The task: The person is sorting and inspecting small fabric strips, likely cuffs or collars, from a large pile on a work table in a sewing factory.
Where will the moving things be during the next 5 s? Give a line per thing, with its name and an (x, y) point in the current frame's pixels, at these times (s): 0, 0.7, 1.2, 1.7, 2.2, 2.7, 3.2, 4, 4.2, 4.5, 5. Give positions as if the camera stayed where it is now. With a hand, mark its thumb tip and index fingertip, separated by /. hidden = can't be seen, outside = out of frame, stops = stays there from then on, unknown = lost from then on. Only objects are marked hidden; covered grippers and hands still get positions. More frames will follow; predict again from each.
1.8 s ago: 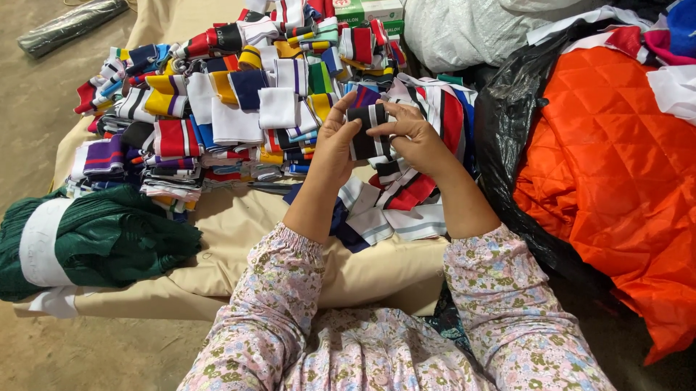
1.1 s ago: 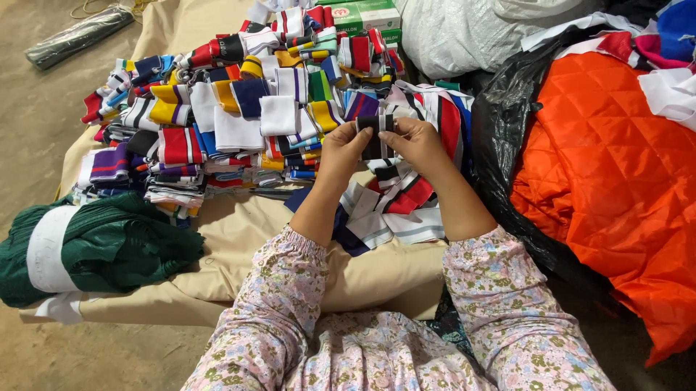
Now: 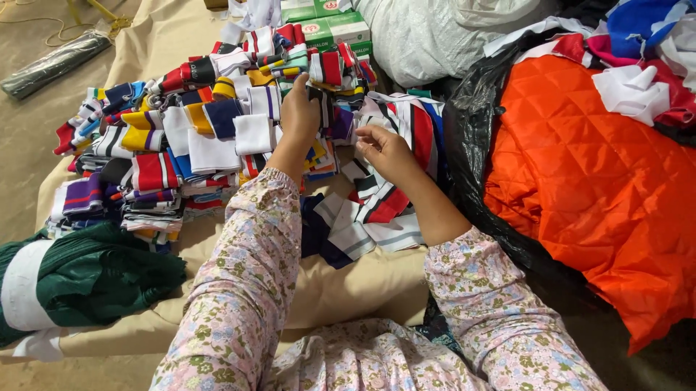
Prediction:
white strip with black stripe: hidden hidden hidden (366, 134) (365, 134) (351, 148) (343, 145) (362, 153) (372, 145) (400, 152) (354, 134)
red and white strip with black stripe: (388, 205) (388, 205) (388, 205) (398, 192) (386, 198) (356, 184) (387, 184) (365, 215) (383, 229) (381, 248) (381, 248)
left hand: (310, 100)/(303, 73) (328, 113)/(333, 99) (358, 129)/(358, 110) (343, 149)/(346, 134) (354, 142)/(366, 146) (353, 140)/(359, 142) (302, 129)/(315, 121) (368, 163)/(377, 157) (367, 174)/(376, 168) (351, 179)/(370, 172) (369, 203)/(384, 198)
right hand: (359, 145)/(354, 132) (359, 140)/(354, 128) (401, 138)/(402, 134) (415, 137)/(424, 132) (374, 135)/(382, 141) (360, 149)/(362, 134) (448, 106)/(439, 104) (359, 131)/(362, 132) (387, 95)/(387, 94) (408, 73)/(403, 87) (350, 92)/(354, 105)

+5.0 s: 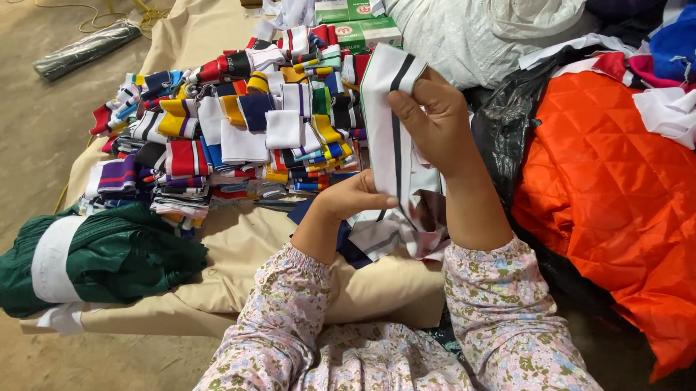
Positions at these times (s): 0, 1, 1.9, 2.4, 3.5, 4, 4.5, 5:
white strip with black stripe: (388, 136) (389, 180) (384, 182) (385, 161) (378, 158) (391, 143) (377, 159) (381, 160)
left hand: (395, 204)/(410, 201) (381, 158)/(371, 116) (392, 155)/(392, 159) (393, 161)/(392, 147) (379, 152)/(382, 147) (384, 164)/(386, 169) (371, 146)/(373, 147) (359, 140)/(367, 153)
right hand: (392, 95)/(392, 108) (392, 155)/(386, 150) (394, 121)/(395, 129) (386, 113)/(392, 129) (382, 132)/(383, 138) (410, 114)/(409, 119) (375, 147)/(381, 142) (384, 141)/(382, 146)

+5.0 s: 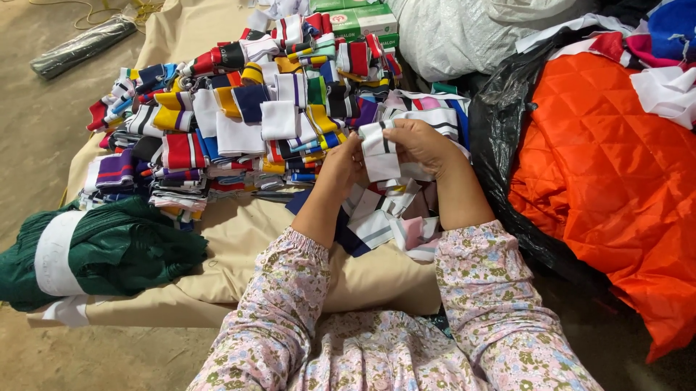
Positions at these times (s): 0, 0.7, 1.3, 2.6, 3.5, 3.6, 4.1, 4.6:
white strip with black stripe: (378, 152) (386, 142) (380, 146) (392, 131) (377, 145) (376, 144) (383, 147) (395, 142)
left hand: (356, 132)/(364, 145) (373, 155)/(374, 144) (371, 154)/(374, 138) (387, 153)/(388, 147) (379, 144)/(376, 141) (378, 144)/(375, 140) (377, 146)/(383, 145) (395, 164)/(397, 162)
right hand: (381, 132)/(379, 137) (421, 112)/(441, 87) (388, 152)/(390, 145) (416, 110)/(417, 111) (371, 147)/(370, 134) (374, 143)/(368, 131) (385, 127)/(378, 102) (397, 110)/(404, 87)

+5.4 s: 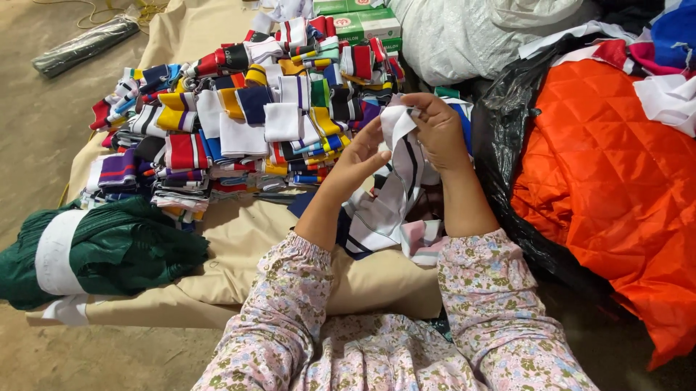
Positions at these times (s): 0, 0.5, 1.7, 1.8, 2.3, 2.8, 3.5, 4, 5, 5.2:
white strip with black stripe: (400, 147) (394, 146) (374, 161) (375, 163) (377, 145) (393, 132) (392, 132) (369, 155) (394, 132) (415, 125)
left hand: (394, 156)/(386, 116) (398, 153)/(405, 151) (348, 128)/(368, 134) (349, 125)/(369, 135) (370, 130)/(378, 137) (393, 149)/(399, 151) (388, 143)/(393, 161) (355, 132)/(368, 132) (386, 152)/(377, 110) (390, 162)/(397, 144)
right hand: (401, 119)/(403, 95) (397, 120)/(397, 98) (378, 153)/(366, 150) (378, 153)/(367, 151) (374, 129)/(386, 146) (399, 106)/(391, 114) (402, 107)/(392, 109) (381, 148)/(368, 143) (417, 99)/(411, 99) (446, 94)/(443, 105)

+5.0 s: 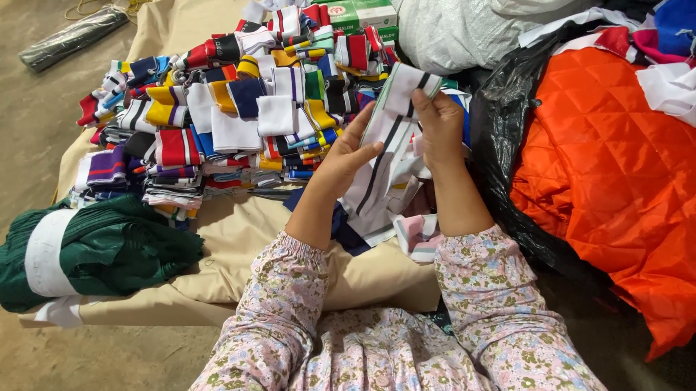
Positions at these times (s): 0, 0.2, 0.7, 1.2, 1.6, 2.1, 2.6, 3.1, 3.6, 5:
white strip with black stripe: (391, 125) (413, 117) (386, 129) (382, 128) (372, 148) (366, 139) (388, 132) (395, 126) (376, 135) (363, 128)
left hand: (383, 145)/(373, 102) (388, 155)/(394, 137) (379, 139)/(386, 137) (375, 136)/(381, 144) (361, 124)/(367, 124) (353, 119)/(356, 112) (373, 132)/(378, 119) (390, 151)/(390, 151) (371, 129)/(375, 141) (358, 130)/(330, 100)
right hand: (414, 90)/(408, 90) (444, 84)/(441, 96) (390, 105)/(386, 99) (381, 107)/(381, 113) (380, 141)/(367, 129) (387, 123)/(378, 89) (386, 111)/(386, 101) (401, 101)/(402, 90) (373, 131)/(372, 116) (372, 134)/(371, 133)

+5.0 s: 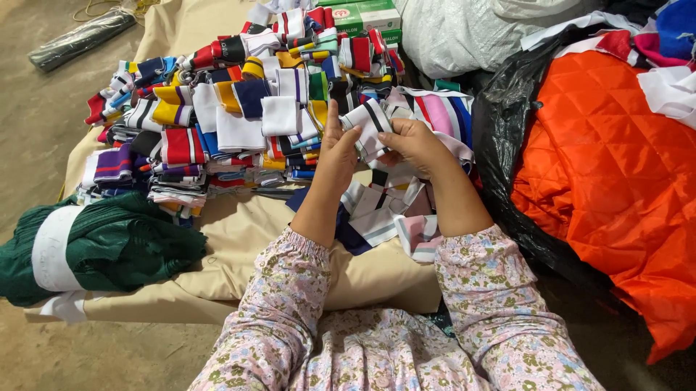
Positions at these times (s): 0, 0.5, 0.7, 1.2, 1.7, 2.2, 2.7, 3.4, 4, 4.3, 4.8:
white strip with black stripe: (367, 129) (364, 131) (355, 130) (361, 134) (354, 134) (382, 135) (382, 139) (342, 102) (314, 104) (323, 102) (323, 102)
left hand: (362, 132)/(334, 102) (356, 126)/(362, 126) (348, 124)/(351, 126) (350, 117)/(365, 128) (355, 130)/(356, 128) (386, 141)/(385, 128) (379, 143)/(382, 139) (331, 98)/(329, 85) (303, 103)/(294, 79) (330, 98)/(331, 82) (368, 132)/(375, 122)
right hand: (376, 136)/(374, 135) (373, 137)/(373, 110) (375, 138)/(369, 124) (375, 138)/(370, 131) (372, 146)/(366, 144) (382, 117)/(385, 128) (385, 136)/(385, 129) (395, 124)/(398, 113) (405, 114)/(405, 106) (398, 133)/(396, 130) (387, 155)/(383, 150)

